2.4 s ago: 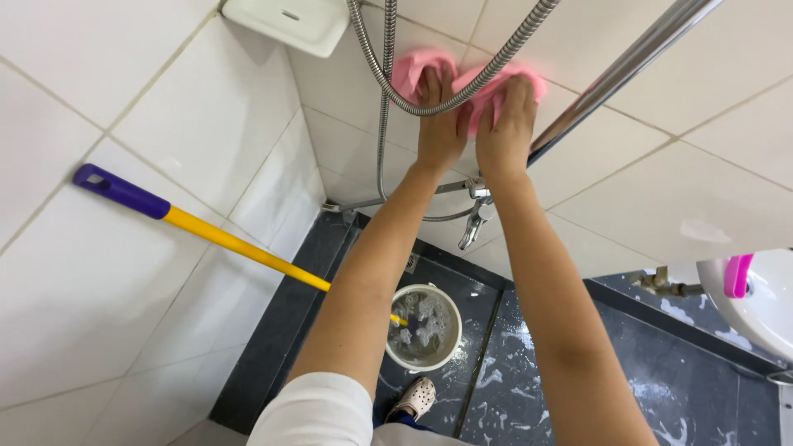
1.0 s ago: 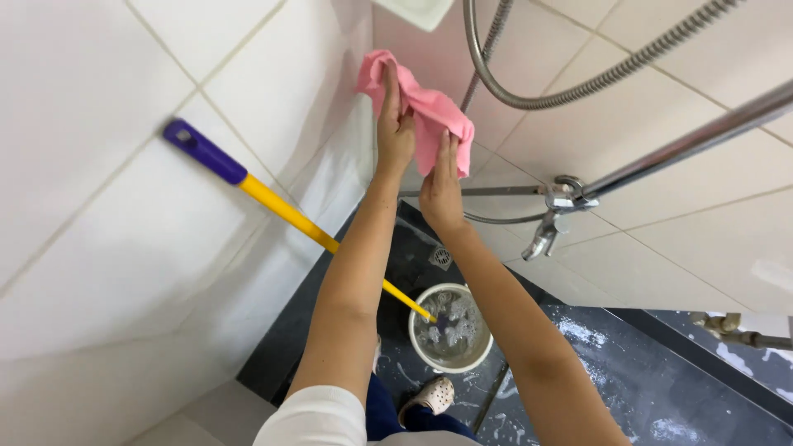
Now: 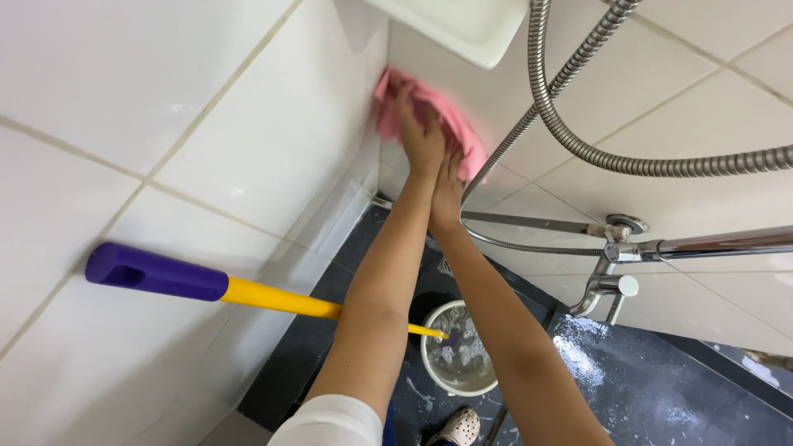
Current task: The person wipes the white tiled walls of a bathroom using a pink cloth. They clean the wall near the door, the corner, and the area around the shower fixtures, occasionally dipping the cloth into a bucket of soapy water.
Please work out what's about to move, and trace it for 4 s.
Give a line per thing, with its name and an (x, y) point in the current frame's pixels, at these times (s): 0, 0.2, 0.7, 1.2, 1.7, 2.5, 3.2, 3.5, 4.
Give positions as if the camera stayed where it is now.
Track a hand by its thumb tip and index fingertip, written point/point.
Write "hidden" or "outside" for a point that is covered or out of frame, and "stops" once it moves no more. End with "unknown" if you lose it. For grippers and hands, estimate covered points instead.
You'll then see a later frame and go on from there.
pink cloth: (432, 119) (442, 91) (423, 150) (425, 157) (522, 219) (553, 217) (451, 164) (470, 149) (484, 210)
left hand: (429, 107)/(414, 84) (456, 89)/(423, 60) (424, 145)/(390, 132) (435, 160)/(404, 143) (538, 239)/(523, 219) (538, 227)/(539, 203) (418, 146)/(437, 132) (479, 140)/(464, 120) (480, 208)/(488, 190)
right hand: (420, 178)/(448, 145) (425, 166)/(462, 133) (426, 194)/(441, 166) (431, 194)/(440, 167) (507, 233)/(527, 216) (536, 230)/(543, 212) (449, 203)/(434, 185) (483, 181)/(489, 150) (482, 245)/(486, 220)

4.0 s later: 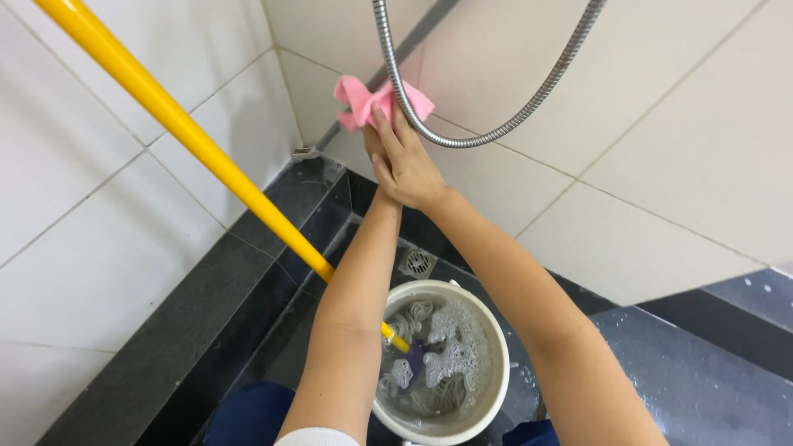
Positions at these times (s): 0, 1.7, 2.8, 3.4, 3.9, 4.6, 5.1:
pink cloth: (379, 102) (673, 75) hidden (602, 238) (600, 166) (502, 198) (377, 143)
left hand: (377, 105)/(390, 85) (705, 101)/(709, 34) unknown
right hand: (381, 154)/(376, 103) (681, 103)/(766, 63) unknown

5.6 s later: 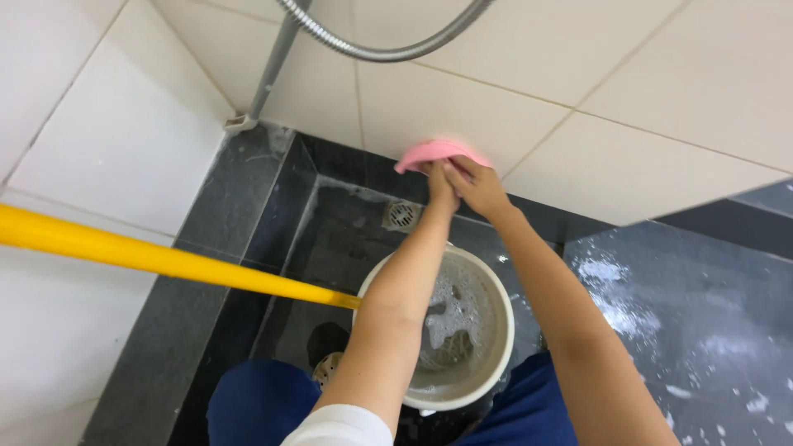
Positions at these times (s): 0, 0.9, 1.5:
pink cloth: (441, 154) outside outside
left hand: (437, 149)/(439, 146) outside outside
right hand: (447, 167)/(449, 157) outside outside

